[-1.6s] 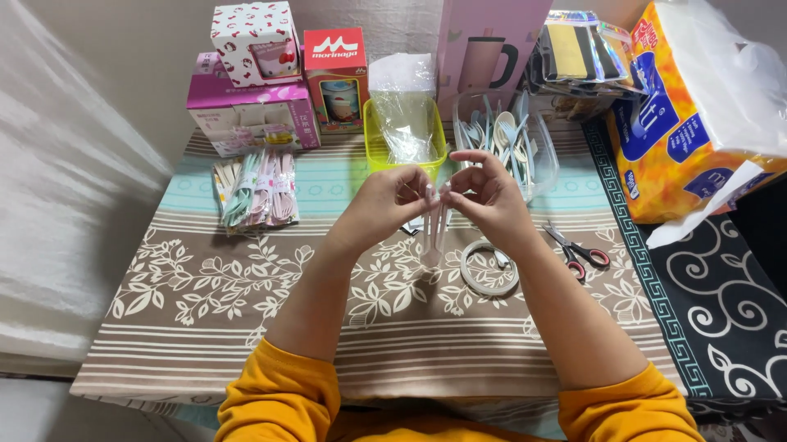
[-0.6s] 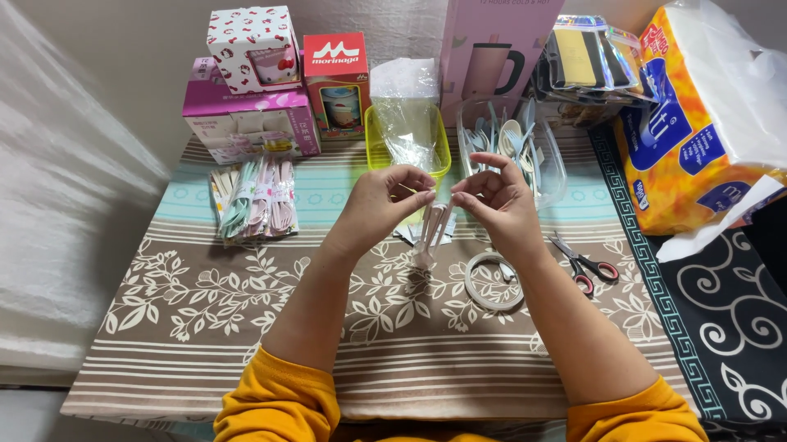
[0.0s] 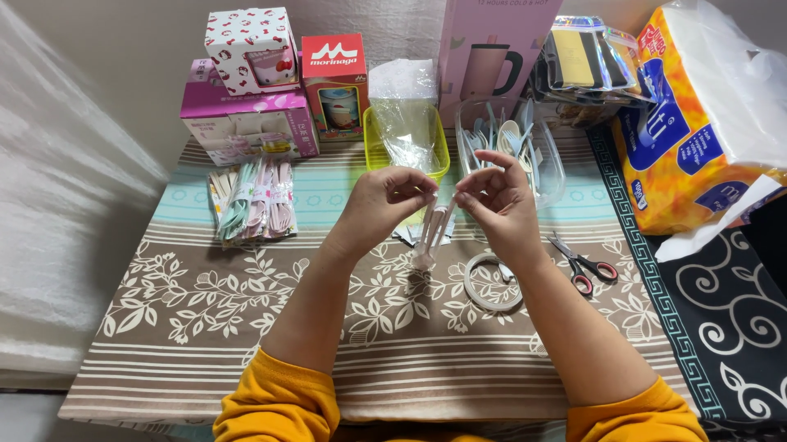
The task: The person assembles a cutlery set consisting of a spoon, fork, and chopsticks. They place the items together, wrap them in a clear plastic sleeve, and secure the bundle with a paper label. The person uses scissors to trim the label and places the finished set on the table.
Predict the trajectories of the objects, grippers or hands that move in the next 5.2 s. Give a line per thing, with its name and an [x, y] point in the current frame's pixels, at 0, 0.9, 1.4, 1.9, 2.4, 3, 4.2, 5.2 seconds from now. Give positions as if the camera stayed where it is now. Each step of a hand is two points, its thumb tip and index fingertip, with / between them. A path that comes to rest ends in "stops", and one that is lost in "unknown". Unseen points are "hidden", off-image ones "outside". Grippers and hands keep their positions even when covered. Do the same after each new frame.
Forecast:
pale pink cutlery set in clear sleeve: [432, 231] [430, 230] [430, 231] [429, 228] [426, 227] [430, 230] [429, 234] [458, 136]
left hand: [432, 200]/[437, 187] [420, 195]/[425, 192] [434, 198]/[433, 189] [428, 194]/[428, 186] [422, 192]/[421, 184] [429, 200]/[430, 192] [435, 203]/[431, 203] [421, 183]/[413, 162]
right hand: [456, 198]/[477, 153] [458, 207]/[482, 179] [458, 207]/[485, 181] [466, 195]/[496, 165] [443, 213]/[436, 199] [445, 203]/[439, 205] [434, 204]/[444, 217] [451, 211]/[439, 196]

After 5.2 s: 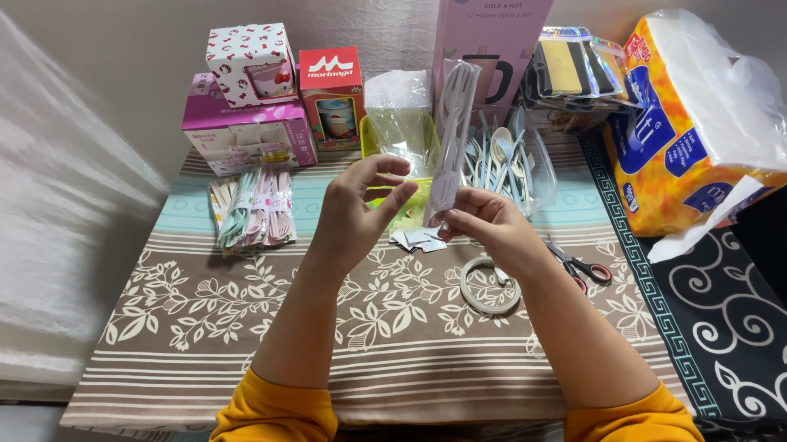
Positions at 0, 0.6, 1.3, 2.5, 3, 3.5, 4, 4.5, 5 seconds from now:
pale pink cutlery set in clear sleeve: [451, 142] [420, 202] [437, 197] [425, 255] [425, 227] [420, 188] [407, 189] stops
left hand: [416, 187]/[408, 167] [422, 195]/[400, 144] [394, 202]/[390, 180] [424, 226]/[427, 220] [422, 239]/[426, 233] [354, 200]/[350, 176] [343, 185]/[338, 172] [352, 202]/[348, 171] [351, 203]/[348, 172]
right hand: [446, 215]/[434, 201] [425, 243]/[427, 243] [484, 197]/[490, 166] [442, 229]/[440, 218] [483, 186]/[475, 179] [493, 177]/[485, 169] [484, 182]/[474, 175] [496, 179]/[484, 171] [496, 181]/[487, 174]

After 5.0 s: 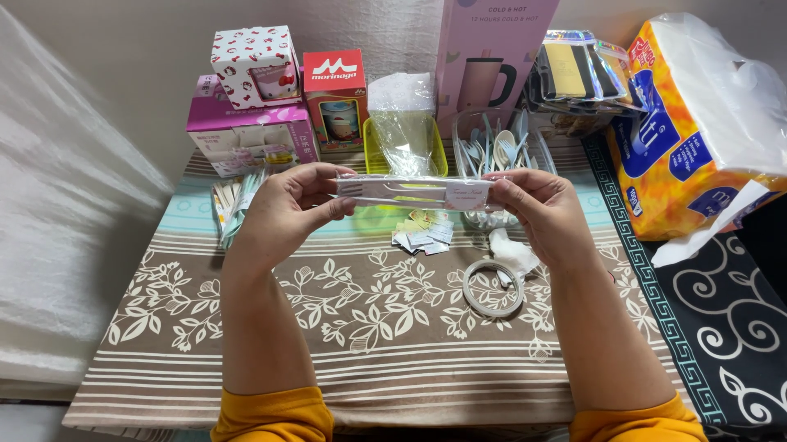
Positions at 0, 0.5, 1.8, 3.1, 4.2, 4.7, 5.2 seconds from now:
pale pink cutlery set in clear sleeve: [414, 192] [418, 194] [434, 181] [437, 189] [437, 187] [412, 231] [456, 201]
left hand: [354, 205]/[352, 175] [353, 208]/[353, 177] [361, 204]/[368, 188] [376, 224]/[383, 184] [383, 213]/[385, 174] [416, 207]/[412, 173] [419, 245]/[428, 229]
right hand: [499, 184]/[490, 177] [506, 187]/[497, 180] [511, 176]/[523, 138] [513, 178]/[521, 171] [512, 183]/[525, 143] [421, 260]/[412, 246] [455, 208]/[453, 194]

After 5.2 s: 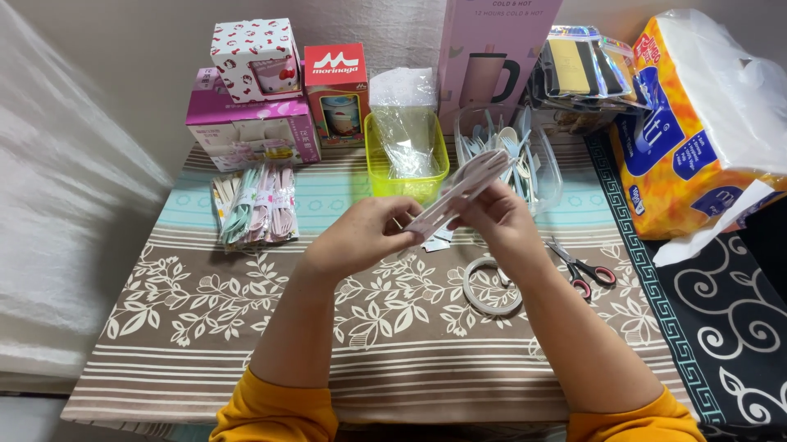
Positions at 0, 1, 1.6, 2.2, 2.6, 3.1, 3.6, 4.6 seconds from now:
pale pink cutlery set in clear sleeve: [457, 196] [417, 192] [352, 146] [290, 197] [292, 194] [298, 198] stops
left hand: [420, 241]/[429, 225] [348, 162]/[389, 133] [342, 192]/[327, 151] [309, 234]/[288, 206] [308, 234]/[299, 212] [332, 236]/[313, 205] [334, 226]/[309, 200] [388, 241]/[382, 225]
right hand: [456, 203]/[454, 190] [439, 257]/[431, 241] [418, 267]/[426, 223] [413, 311]/[402, 274] [413, 311]/[403, 274] [414, 311]/[404, 277] [415, 310]/[404, 278] [414, 305]/[407, 278]

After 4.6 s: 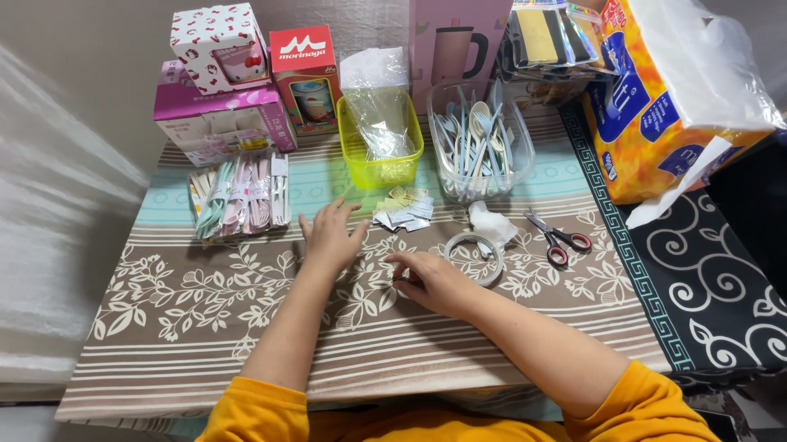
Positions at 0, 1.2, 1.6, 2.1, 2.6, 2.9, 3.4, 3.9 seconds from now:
light blue plastic utensils: hidden hidden [493, 137] [503, 115] [497, 114] [476, 115] [468, 116] [506, 95]
left hand: [369, 225]/[362, 210] [383, 224]/[385, 217] stops
right hand: [395, 284]/[387, 259] [493, 152]/[495, 151] [495, 150]/[497, 151] [501, 134]/[502, 135] [496, 130]/[498, 141] [470, 134]/[471, 135] [467, 142]/[476, 145] [503, 99]/[494, 116]

